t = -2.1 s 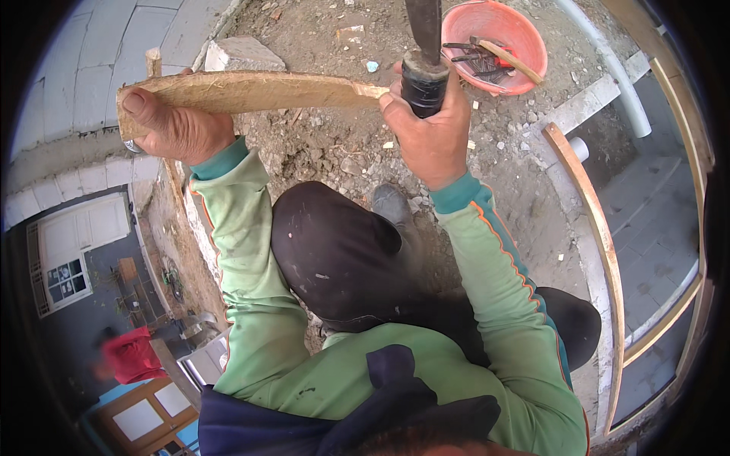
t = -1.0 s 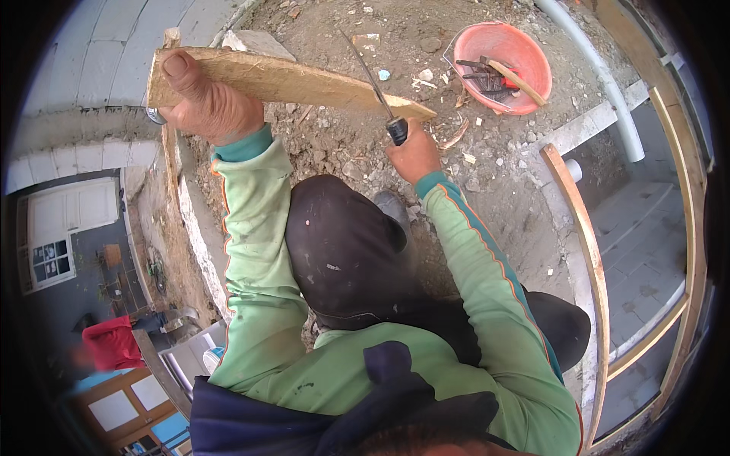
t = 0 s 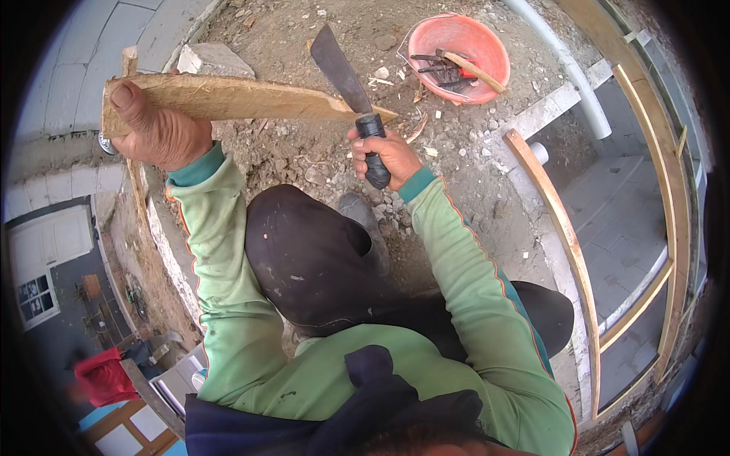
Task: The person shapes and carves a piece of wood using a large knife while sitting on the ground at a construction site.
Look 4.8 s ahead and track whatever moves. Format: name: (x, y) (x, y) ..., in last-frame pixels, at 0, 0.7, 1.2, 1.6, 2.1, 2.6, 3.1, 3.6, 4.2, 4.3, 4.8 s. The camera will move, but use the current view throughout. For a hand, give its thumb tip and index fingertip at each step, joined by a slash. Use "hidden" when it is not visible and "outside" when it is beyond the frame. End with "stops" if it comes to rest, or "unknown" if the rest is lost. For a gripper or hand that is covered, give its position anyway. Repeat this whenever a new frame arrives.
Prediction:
wooden plank with a carved end: (245, 98) (222, 103) (229, 110) (222, 118) (203, 77) outside (587, 118) (578, 113) (577, 102) stops
large knife with a black handle: (355, 97) (396, 149) stops
left hand: (107, 102)/(128, 87) (68, 163)/(95, 102) (49, 167)/(45, 116) (74, 187)/(82, 112) unknown
right hand: (358, 146)/(356, 143) (464, 93)/(468, 94) (478, 90)/(482, 93) (448, 93)/(453, 94) (365, 160)/(362, 117) (472, 81)/(485, 67) (554, 120)/(563, 127) (556, 115)/(565, 123) (549, 107)/(562, 117) (545, 102)/(563, 114) (544, 101)/(565, 113)

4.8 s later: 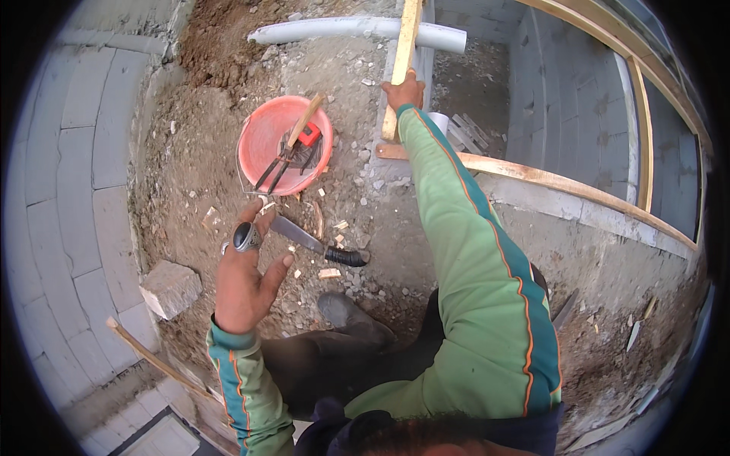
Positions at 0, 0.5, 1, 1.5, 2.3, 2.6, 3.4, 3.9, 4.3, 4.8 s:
wooden plank with a carved end: (404, 55) (389, 45) (251, 104) (281, 79) (405, 45) (406, 53) (412, 76) (412, 57) (419, 60) (415, 52)
left hand: (282, 261)/(270, 214) (266, 238)/(236, 182) (217, 210)/(156, 170) (282, 153)/(277, 134) (211, 184)/(209, 153) (227, 179)/(223, 150) (251, 182)/(253, 159) (253, 197)/(244, 169) (322, 244)/(306, 202) (323, 242)/(327, 216)
right hand: (383, 85)/(411, 71) (380, 81)/(394, 58) (359, 24)/(330, 14) (266, 174)/(276, 136) (386, 100)/(411, 81) (387, 104)/(414, 85) (397, 105)/(420, 83) (397, 106)/(419, 92) (409, 103)/(428, 89) (406, 103)/(429, 91)

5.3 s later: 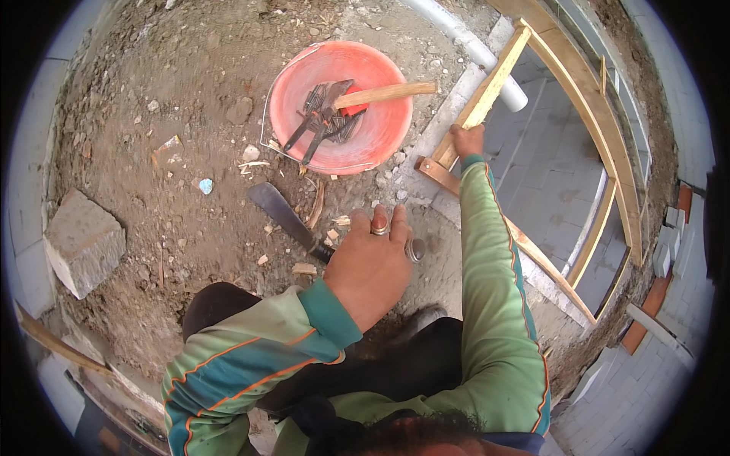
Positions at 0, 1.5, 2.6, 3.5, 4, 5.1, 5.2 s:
wooden plank with a carved end: (487, 93) (483, 90) (477, 66) (468, 91) (471, 92) (484, 89) (481, 88)
left hand: (384, 260)/(397, 231) (381, 276)/(397, 236) (383, 253)/(384, 191) (435, 336)/(434, 281) (394, 335)/(392, 284) (373, 321)/(374, 270) (373, 319)/(373, 269)
right hand: (453, 125)/(472, 126) (446, 119)/(467, 121) (428, 105)/(444, 105) (429, 115)/(449, 113) (434, 115)/(456, 115) (445, 118)/(466, 118) (444, 119)/(465, 119)

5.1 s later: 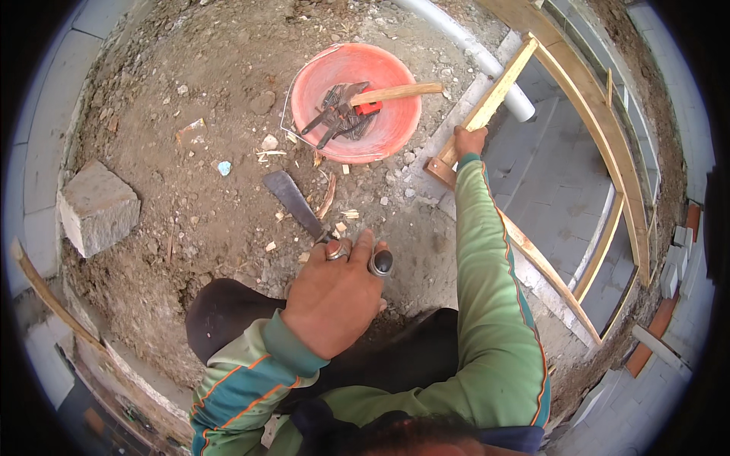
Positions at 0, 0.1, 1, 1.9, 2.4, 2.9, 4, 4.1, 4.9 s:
wooden plank with a carved end: (493, 99) (491, 98) (489, 98) (491, 102) (491, 101) (502, 102) (84, 214) (84, 238) (68, 207)
left hand: (373, 302)/(377, 249) (373, 300)/(376, 249) (383, 293)/(373, 263) (405, 269)/(399, 254) (399, 266)/(397, 234) (410, 268)/(401, 236) (100, 247)/(102, 185) (80, 262)/(87, 211) (150, 187)/(148, 191)
right hand: (455, 126)/(476, 128) (455, 127)/(475, 128) (453, 127)/(481, 130) (449, 144)/(475, 140) (450, 142)/(468, 139) (492, 131)/(483, 130) (248, 287)/(191, 266) (219, 292)/(207, 285) (334, 246)/(322, 217)

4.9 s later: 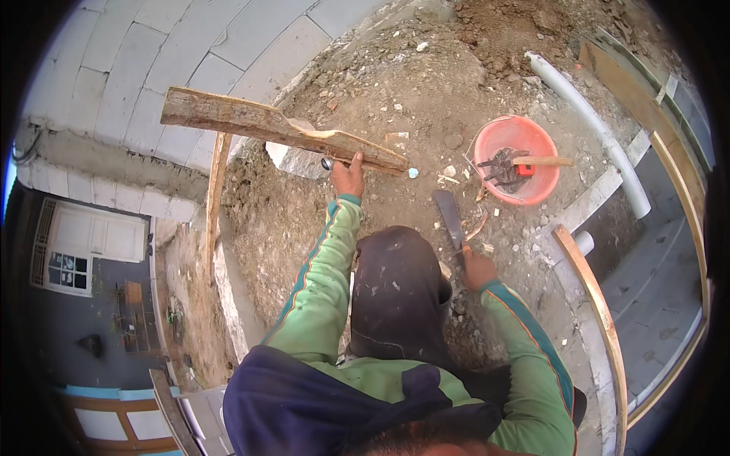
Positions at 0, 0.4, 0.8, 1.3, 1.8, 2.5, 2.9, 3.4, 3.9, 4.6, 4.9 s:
wooden plank with a carved end: (285, 129) (280, 178) (271, 186) (275, 192) (283, 203) (273, 194) (310, 145) (302, 161) (297, 169) (291, 171) (293, 150)
large knife with a black handle: (455, 231) (468, 217) (366, 144) (313, 172) (307, 164) (305, 157) (353, 121) (509, 25) (355, 155) (351, 49) hidden
left hand: (359, 155)/(352, 158) (194, 199)/(207, 175) (171, 185)/(194, 166) (215, 190)/(225, 184) (233, 191)/(241, 187) (226, 183)/(233, 177) (272, 124)/(285, 127) (249, 134)/(262, 130) (250, 134)/(263, 136) (230, 142)/(241, 136) (245, 132)/(260, 131)
right hand: (465, 274)/(468, 247) (479, 252)/(488, 231) (415, 252)/(425, 190) (355, 247)/(351, 216) (364, 248)/(360, 220) (361, 239)/(360, 209) (381, 217)/(376, 193) (377, 189)/(372, 148) (352, 253)/(352, 229) (352, 226)/(369, 162) (354, 134)/(335, 57)

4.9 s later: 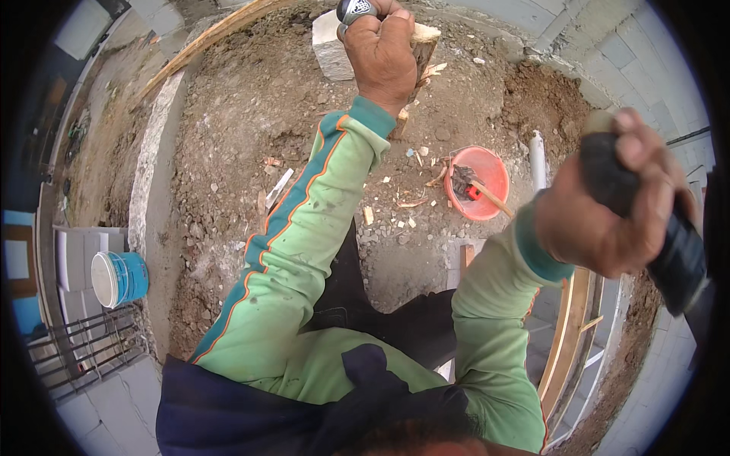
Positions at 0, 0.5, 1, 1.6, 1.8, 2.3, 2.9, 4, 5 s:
wooden plank with a carved end: (419, 63) (357, 68) (338, 61) (426, 50) (457, 81) (432, 76) (413, 70) (372, 62) (429, 72)
large knife with a black handle: (650, 228) (374, 76) (326, 52) (430, 121) (453, 149) (417, 108) (418, 89) (387, 102) (459, 92)
left hand: (401, 19)/(407, 28) (327, 17)/(342, 13) outside (396, 15)/(412, 7) (437, 51)/(457, 58) (412, 40)/(432, 56) (383, 11)/(398, 7) (326, 14)/(344, 14) (392, 20)/(408, 24)
right hand: (532, 132)/(549, 97) (338, 136)/(375, 116) (300, 98)/(360, 79) (431, 114)/(448, 95) (463, 141)/(472, 118) (379, 161)/(425, 127) (388, 152)/(410, 137) (360, 158)/(369, 146) (433, 154)/(447, 138)

